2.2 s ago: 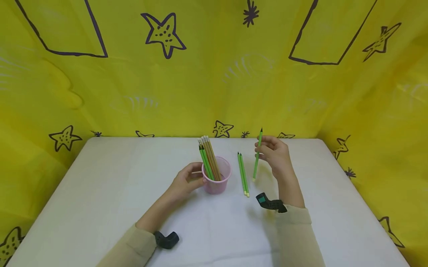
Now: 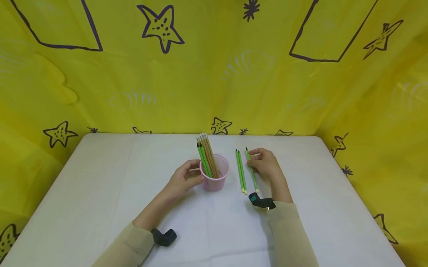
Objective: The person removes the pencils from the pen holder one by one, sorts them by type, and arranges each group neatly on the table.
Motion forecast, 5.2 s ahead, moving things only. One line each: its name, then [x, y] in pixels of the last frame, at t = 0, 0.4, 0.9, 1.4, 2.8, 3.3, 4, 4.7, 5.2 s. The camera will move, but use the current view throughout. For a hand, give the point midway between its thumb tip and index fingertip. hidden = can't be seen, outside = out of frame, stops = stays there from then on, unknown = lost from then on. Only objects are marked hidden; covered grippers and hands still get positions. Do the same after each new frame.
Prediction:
green pencil: hidden hidden hidden hidden hidden hidden [207, 157] [220, 154] [230, 150]
right hand: [252, 159] [251, 159] [250, 156] [233, 147] [208, 155] [206, 156] [210, 155] [224, 144] [237, 138]

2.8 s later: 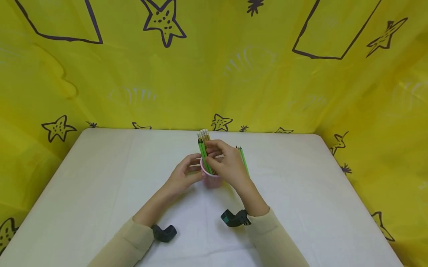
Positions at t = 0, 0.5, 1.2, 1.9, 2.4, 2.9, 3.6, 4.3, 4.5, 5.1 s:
green pencil: hidden hidden [208, 154] [221, 151] [231, 147] [240, 144] [246, 144] [251, 146] [253, 147] [255, 151]
right hand: [208, 152] [207, 152] [211, 152] [226, 140] [238, 135] [248, 131] [254, 130] [258, 132] [261, 132] [261, 136]

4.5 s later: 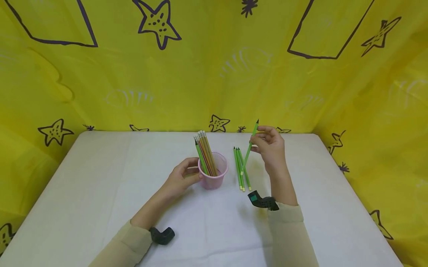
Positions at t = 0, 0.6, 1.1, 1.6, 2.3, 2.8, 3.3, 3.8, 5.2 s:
green pencil: [249, 148] [252, 151] [253, 154] [255, 158] [251, 164] [250, 166] [246, 169] stops
right hand: [257, 133] [258, 137] [258, 140] [258, 144] [254, 150] [252, 153] [251, 154] [247, 145] [203, 153]

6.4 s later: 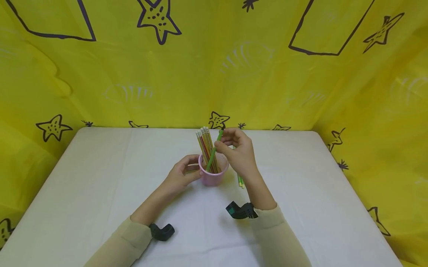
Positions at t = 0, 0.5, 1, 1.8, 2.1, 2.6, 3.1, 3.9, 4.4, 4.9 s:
green pencil: [215, 149] [219, 146] [227, 144] [238, 141] [243, 139] [252, 141] [253, 143] [256, 146] [258, 146] [261, 146]
right hand: [221, 139] [228, 135] [237, 132] [249, 129] [254, 127] [262, 126] [262, 128] [263, 131] [268, 132] [268, 133]

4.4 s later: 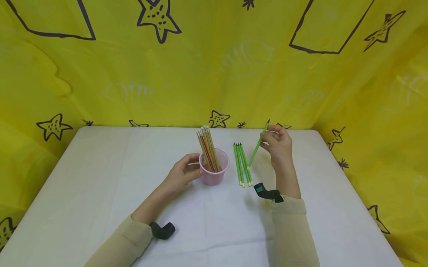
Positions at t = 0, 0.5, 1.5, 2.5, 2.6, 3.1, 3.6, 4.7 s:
green pencil: [259, 145] [262, 145] [257, 157] [250, 158] stops
left hand: [206, 165] [207, 165] [206, 165] [206, 165] [206, 165] [206, 164] [202, 161] [200, 133]
right hand: [268, 131] [268, 131] [259, 143] [255, 142] [251, 140] [224, 161] [219, 161] [217, 161]

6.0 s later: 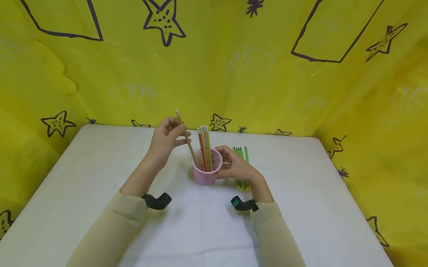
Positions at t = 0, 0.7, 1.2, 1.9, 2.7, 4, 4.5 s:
yellow-brown pencil with eraser: [187, 139] [163, 137] [147, 146] [133, 154] [127, 160] [128, 165] hidden
left hand: [186, 126] [162, 122] [149, 132] [138, 138] [136, 144] [137, 148] [175, 146]

